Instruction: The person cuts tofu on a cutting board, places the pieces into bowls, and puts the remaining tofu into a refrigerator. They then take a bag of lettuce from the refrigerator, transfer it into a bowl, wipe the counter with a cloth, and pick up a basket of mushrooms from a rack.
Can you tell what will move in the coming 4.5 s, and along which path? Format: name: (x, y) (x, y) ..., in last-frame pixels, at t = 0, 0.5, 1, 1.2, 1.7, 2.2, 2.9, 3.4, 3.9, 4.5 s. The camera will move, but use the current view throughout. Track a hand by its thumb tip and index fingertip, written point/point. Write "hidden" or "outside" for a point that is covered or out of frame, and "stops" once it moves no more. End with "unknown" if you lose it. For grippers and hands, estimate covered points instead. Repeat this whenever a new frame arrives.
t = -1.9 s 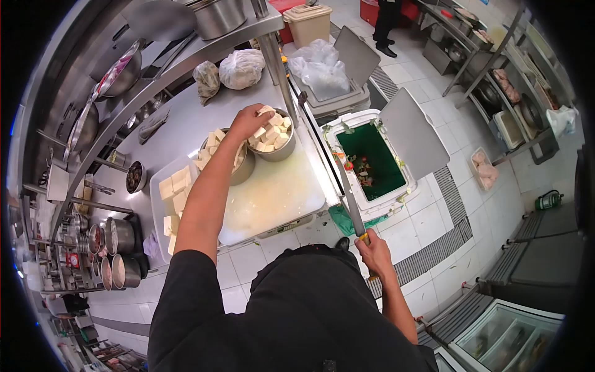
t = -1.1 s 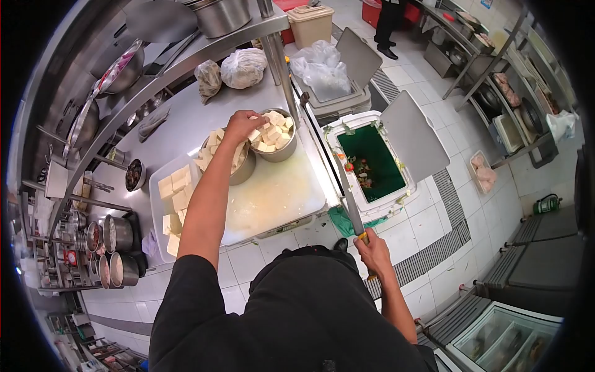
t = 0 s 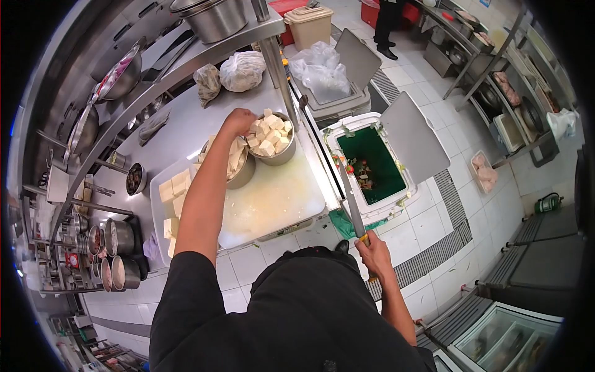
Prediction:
long knife with yellow handle: (354, 213) (350, 210) (350, 206) (346, 201) (343, 192) (340, 185) (332, 166) stops
translucent plastic tub of tofu blocks: (174, 206) (174, 206) (174, 206) (174, 206) (174, 206) (174, 206) (174, 206) (174, 206) (174, 221) (219, 261)
left hand: (255, 112)/(254, 120) (252, 123)/(252, 123) (252, 121)/(252, 121) (255, 114)/(254, 105) (277, 116)/(276, 110) (260, 126)/(261, 116) (252, 220)/(252, 218) (150, 237)/(150, 235) (161, 235)/(164, 232) (168, 276)/(174, 273)
right hand: (357, 242)/(364, 241) (354, 239)/(361, 238) (354, 234)/(362, 234) (353, 228)/(362, 228) (350, 216)/(357, 214) (343, 195)/(342, 185) (358, 165)/(354, 168) (252, 229)/(253, 230) (198, 223)/(207, 225) (276, 266)/(262, 261)

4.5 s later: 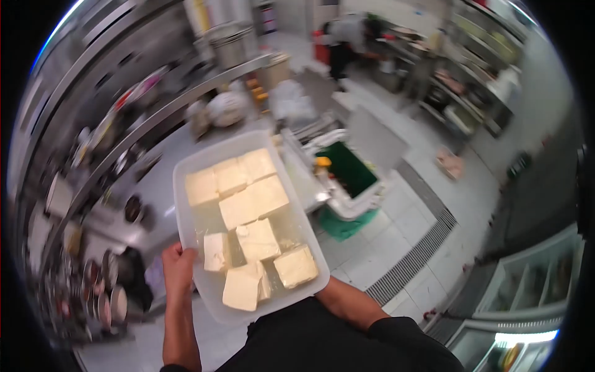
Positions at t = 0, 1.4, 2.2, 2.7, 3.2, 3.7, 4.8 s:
translucent plastic tub of tofu blocks: (247, 226) (403, 288) (440, 282) (525, 167) hidden hidden hidden
glass refrigerator door: (525, 277) (525, 277) (560, 171) (507, 62) hidden hidden hidden
left hand: (194, 252)/(201, 250) (557, 221)/(559, 225) (517, 123)/(519, 123) (448, 86)/(460, 71) unknown
right hand: (296, 230)/(282, 232) (499, 197)/(501, 183) (562, 209)/(564, 193) (551, 106)/(549, 96) unknown

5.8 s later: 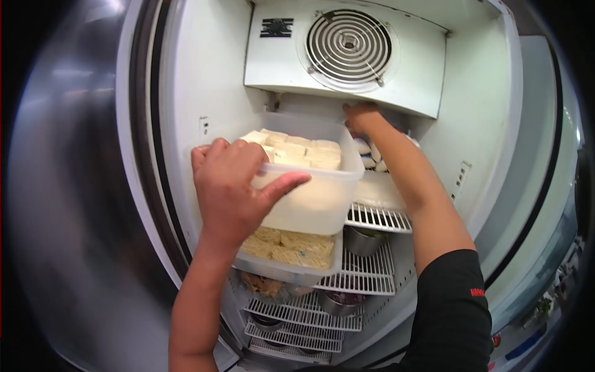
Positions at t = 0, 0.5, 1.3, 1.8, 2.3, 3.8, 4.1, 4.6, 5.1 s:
translucent plastic tub of tofu blocks: (296, 173) (293, 171) (277, 168) (298, 172) (298, 181) (266, 197) stops
glass refrigerator door: (70, 205) (70, 205) (70, 205) (70, 205) (70, 205) (70, 205) (70, 205) (127, 321) (122, 358)
white food packet with red and blue label: hidden hidden hidden (342, 116) (365, 136) (329, 207) hidden hidden hidden
left hand: (308, 182)/(255, 173) (302, 180)/(252, 173) (310, 208)/(240, 183) (304, 178)/(252, 171) (310, 162)/(266, 159) (227, 344)/(228, 343) outside (90, 367)/(90, 359) outside
right hand: (350, 124)/(350, 110) (335, 122)/(334, 120) (315, 127)/(314, 129) (338, 120)/(342, 117) (369, 125)/(382, 126) (334, 303)/(333, 290) outside outside outside

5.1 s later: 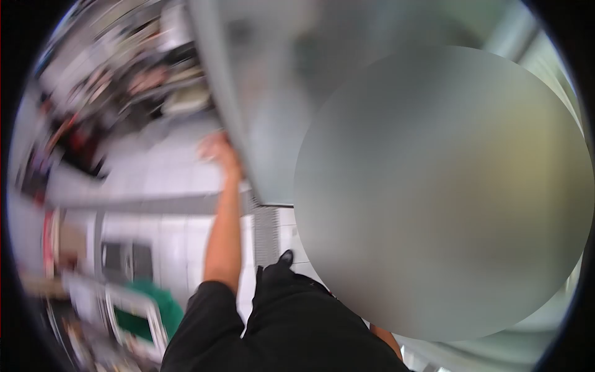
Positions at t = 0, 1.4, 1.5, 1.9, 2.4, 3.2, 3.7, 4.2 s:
glass refrigerator door: (279, 93) (314, 127) (333, 111) stops
clear plastic bag of chopped lettuce: (448, 186) (448, 186) (448, 186) (448, 186) (470, 161) (435, 193) (399, 240) (313, 312)
left hand: (215, 136)/(223, 136) (300, 204)/(289, 200) (306, 225)/(304, 225) (456, 175)/(463, 176) (471, 156)/(473, 153) (422, 189)/(428, 194) (387, 233)/(393, 231) (278, 318)/(274, 305)
right hand: (355, 286)/(352, 285) (366, 262)/(363, 261) (393, 249)/(390, 247) (446, 191)/(444, 190) (459, 171)/(462, 176) (423, 217)/(429, 203) (404, 248)/(401, 224) (313, 295)/(302, 280)

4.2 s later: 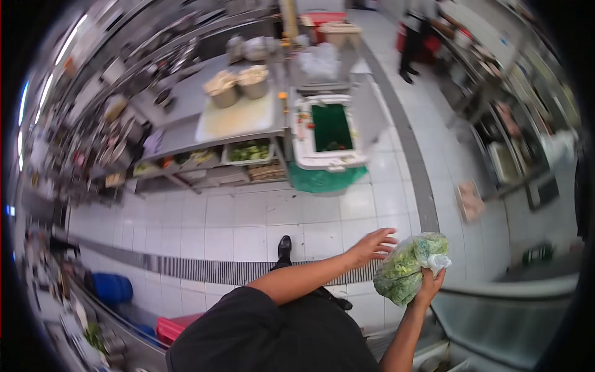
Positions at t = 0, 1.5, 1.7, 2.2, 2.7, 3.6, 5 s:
clear plastic bag of chopped lettuce: (409, 268) (256, 135) (246, 128) (246, 114) (213, 116) (202, 105) (165, 121)
steel bowl of chopped lettuce: hidden (165, 189) (156, 175) (178, 137) (174, 91) stops
left hand: (389, 232)/(395, 232) (170, 201)/(163, 203) (159, 184)/(152, 187) (173, 146)/(165, 147) (187, 124)/(188, 116) (207, 106)/(211, 103) (164, 112)/(168, 109)
right hand: (425, 267)/(436, 254) (254, 119)/(266, 110) (244, 113)/(256, 103) (249, 103)/(264, 96) (224, 117)/(229, 117) (201, 74)/(203, 76) (171, 108)/(175, 108)

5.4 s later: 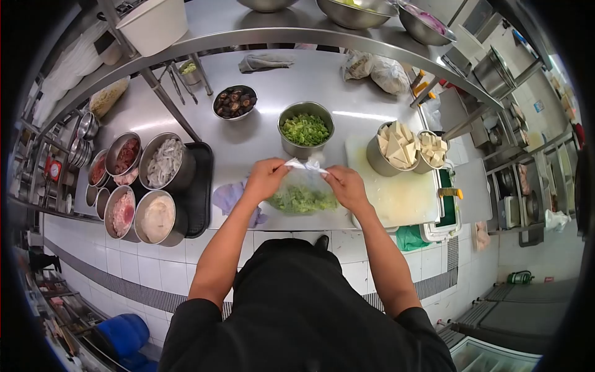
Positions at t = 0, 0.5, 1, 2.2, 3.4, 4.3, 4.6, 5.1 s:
clear plastic bag of chopped lettuce: (303, 193) (305, 194) (308, 197) (299, 168) (302, 188) (293, 185) (300, 187) (300, 187)
handful of chopped lettuce: hidden hidden hidden hidden (302, 183) (290, 186) (294, 181) (313, 124)
left hand: (290, 169)/(289, 169) (310, 172)/(312, 157) (310, 184)/(310, 171) (244, 129)/(251, 128) (276, 193)/(279, 172) (277, 148)/(281, 138) (279, 139)/(285, 128) (287, 153)/(287, 145)
right hand: (324, 176)/(325, 174) (321, 153)/(320, 153) (318, 184)/(318, 173) (374, 138)/(368, 135) (322, 188)/(315, 172) (292, 191)/(288, 173) (300, 189)/(294, 174) (305, 120)/(301, 116)

